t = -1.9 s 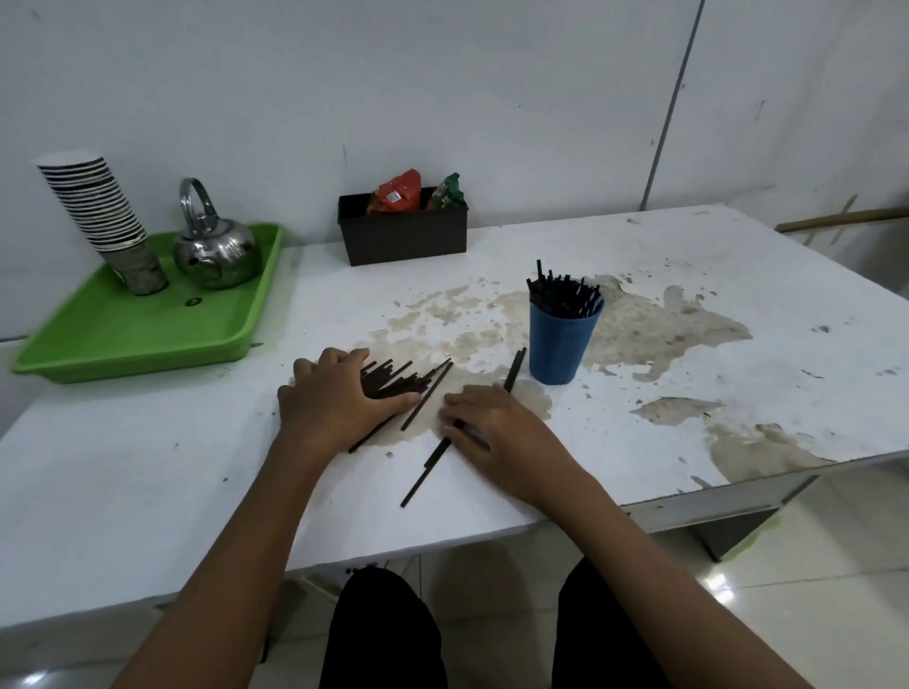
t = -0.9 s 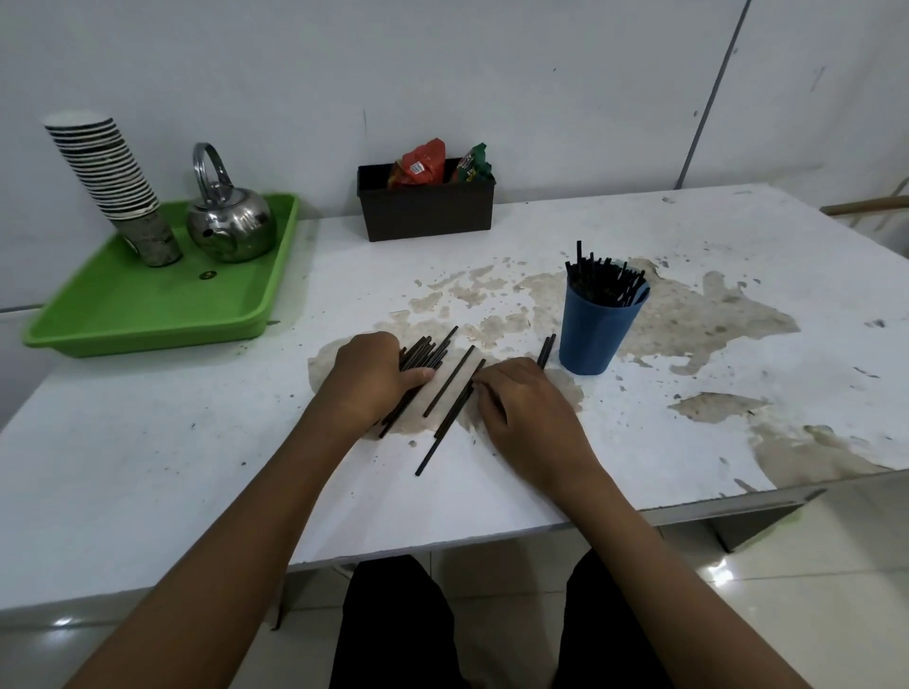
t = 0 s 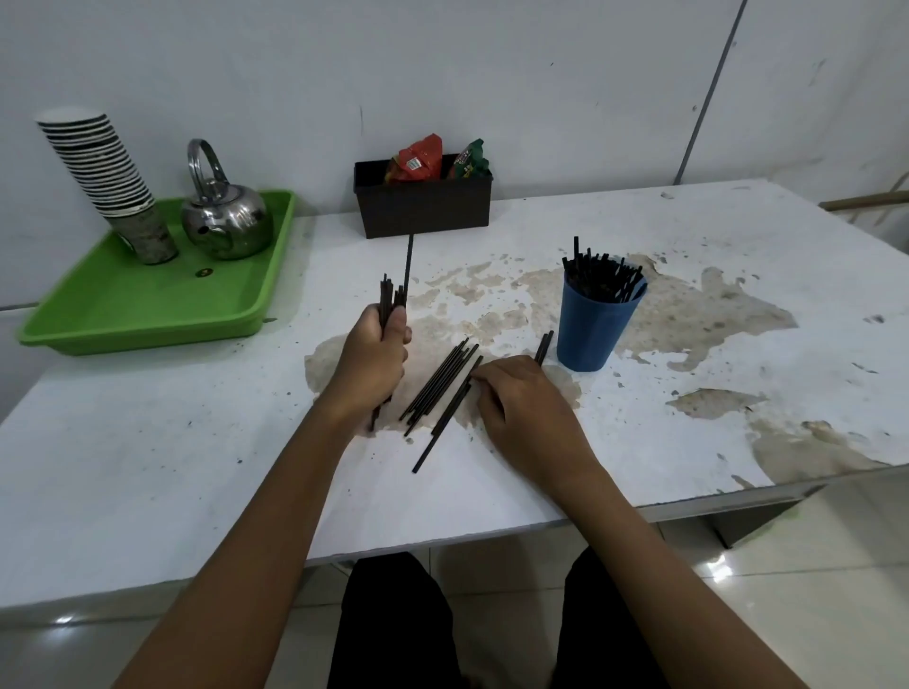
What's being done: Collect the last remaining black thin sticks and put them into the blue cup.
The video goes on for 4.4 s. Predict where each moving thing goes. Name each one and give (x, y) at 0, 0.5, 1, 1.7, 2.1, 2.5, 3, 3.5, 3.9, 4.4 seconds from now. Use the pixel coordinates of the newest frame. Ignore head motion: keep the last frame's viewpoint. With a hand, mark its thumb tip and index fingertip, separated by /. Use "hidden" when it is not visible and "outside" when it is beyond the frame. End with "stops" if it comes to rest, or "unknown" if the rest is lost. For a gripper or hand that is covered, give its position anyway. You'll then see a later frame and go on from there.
bundle of thin black sticks: (388, 324) (397, 299) (405, 304) (395, 311) (392, 313) (394, 320) (395, 299) (516, 200) (602, 183) (609, 231)
left hand: (399, 305)/(408, 321) (406, 293)/(410, 294) (410, 303)/(429, 309) (414, 298)/(421, 305) (409, 295)/(417, 301) (416, 297)/(424, 292) (405, 264)/(439, 277) (509, 127)/(563, 137) (612, 110)/(683, 133) (661, 221)/(675, 215)
right hand: (487, 384)/(478, 381) (486, 381)/(476, 367) (486, 318)/(456, 236) (476, 309)/(411, 255) (459, 313)/(395, 243) (459, 325)/(394, 268) (538, 354)/(542, 343) (587, 348)/(637, 335) (581, 343)/(620, 316) (579, 342)/(620, 317)

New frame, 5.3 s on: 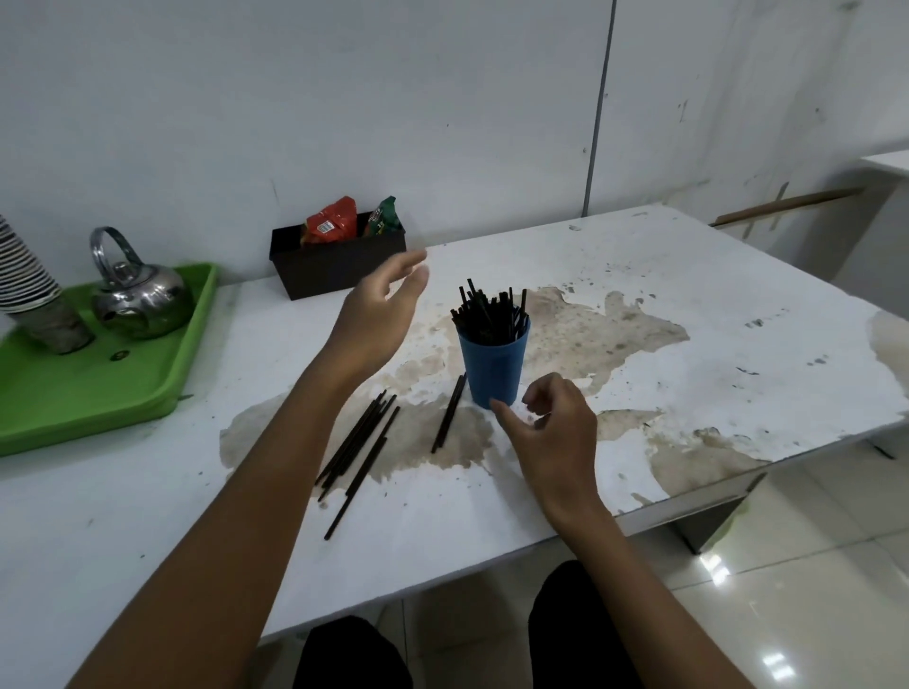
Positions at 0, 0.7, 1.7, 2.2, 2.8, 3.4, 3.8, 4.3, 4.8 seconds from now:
bundle of thin black sticks: (358, 443) (377, 433) (378, 437) (378, 437) (362, 404) (346, 342) (369, 358) (397, 366) (398, 366)
left hand: (421, 266)/(428, 247) (383, 439)/(381, 389) (396, 427)/(350, 429) (383, 419)/(357, 426) (365, 383)/(341, 420) (342, 335)/(358, 344) (370, 367)/(385, 373) (391, 375)/(407, 365) (391, 374)/(407, 379)
right hand: (494, 403)/(525, 406) (414, 459)/(401, 424) (455, 447)/(430, 414) (454, 446)/(430, 413) (444, 439)/(430, 423) (440, 439)/(427, 423) (450, 446)/(425, 415) (442, 382)/(401, 324) (436, 365)/(389, 327)

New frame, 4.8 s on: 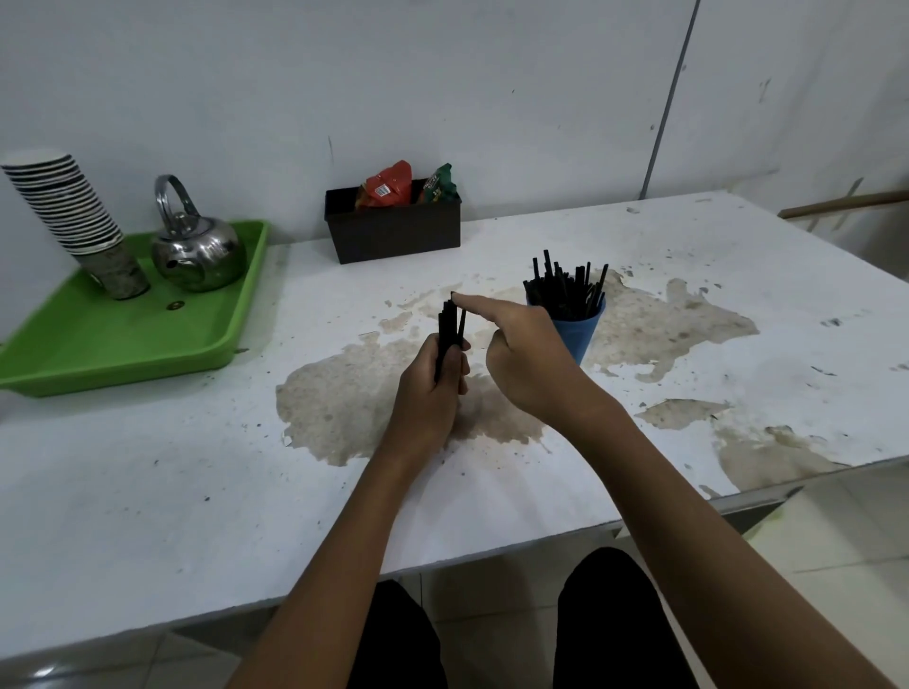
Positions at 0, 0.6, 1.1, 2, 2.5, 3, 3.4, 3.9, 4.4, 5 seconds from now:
bundle of thin black sticks: (449, 338) (447, 346) (443, 337) (482, 238) (537, 251) (552, 263) hidden hidden hidden hidden
left hand: (454, 343)/(471, 349) (459, 341)/(468, 326) (449, 344)/(467, 352) (480, 220)/(511, 219) (539, 232)/(567, 238) (566, 265)/(584, 276) (570, 242)/(593, 258) (550, 237)/(569, 220) (572, 266)/(577, 219) (564, 282)/(557, 238)
right hand: (503, 337)/(457, 295) (480, 349)/(441, 297) (576, 335)/(606, 293) (539, 361)/(580, 326) stops

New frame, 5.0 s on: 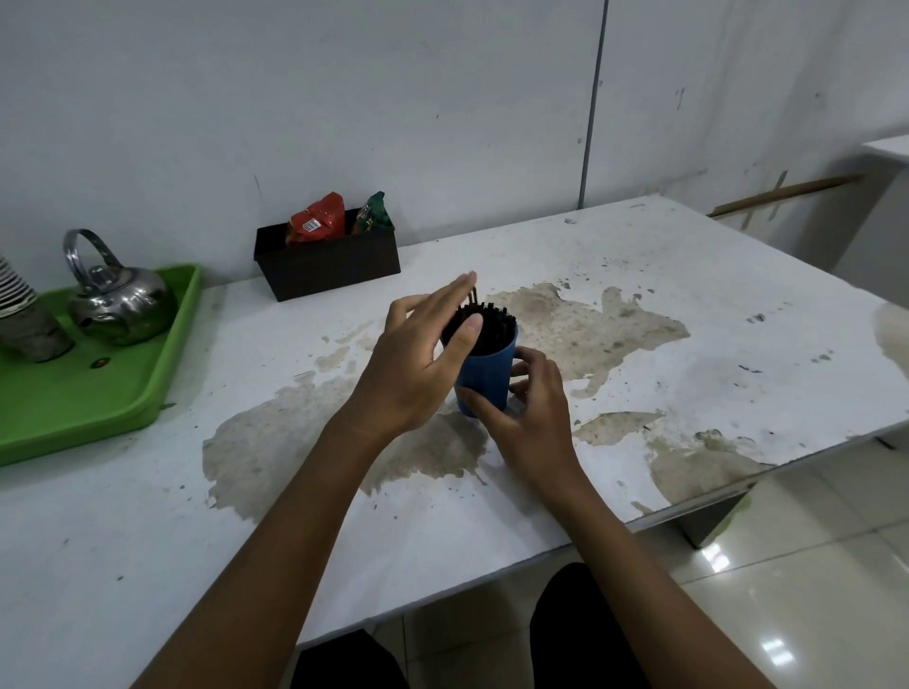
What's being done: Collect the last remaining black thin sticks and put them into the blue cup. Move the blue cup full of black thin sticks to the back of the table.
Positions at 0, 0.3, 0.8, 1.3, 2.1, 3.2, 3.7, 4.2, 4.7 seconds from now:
blue plastic cup: (484, 374) (484, 374) (484, 374) (484, 374) (497, 358) (370, 370) (200, 355) (203, 285) (224, 266)
left hand: (472, 313)/(467, 267) (462, 317)/(453, 276) (496, 337)/(482, 284) (521, 375)/(515, 286) (527, 345)/(517, 287) (408, 365)/(355, 325) (229, 341)/(174, 314) (226, 268)/(169, 259) (245, 252)/(191, 244)
right hand: (464, 387)/(507, 347) (463, 388)/(508, 346) (463, 388)/(508, 346) (466, 389)/(506, 347) (468, 391)/(503, 354) (392, 400)/(394, 350) (313, 358)/(332, 355) (313, 338)/(327, 311) (312, 339)/(327, 311)

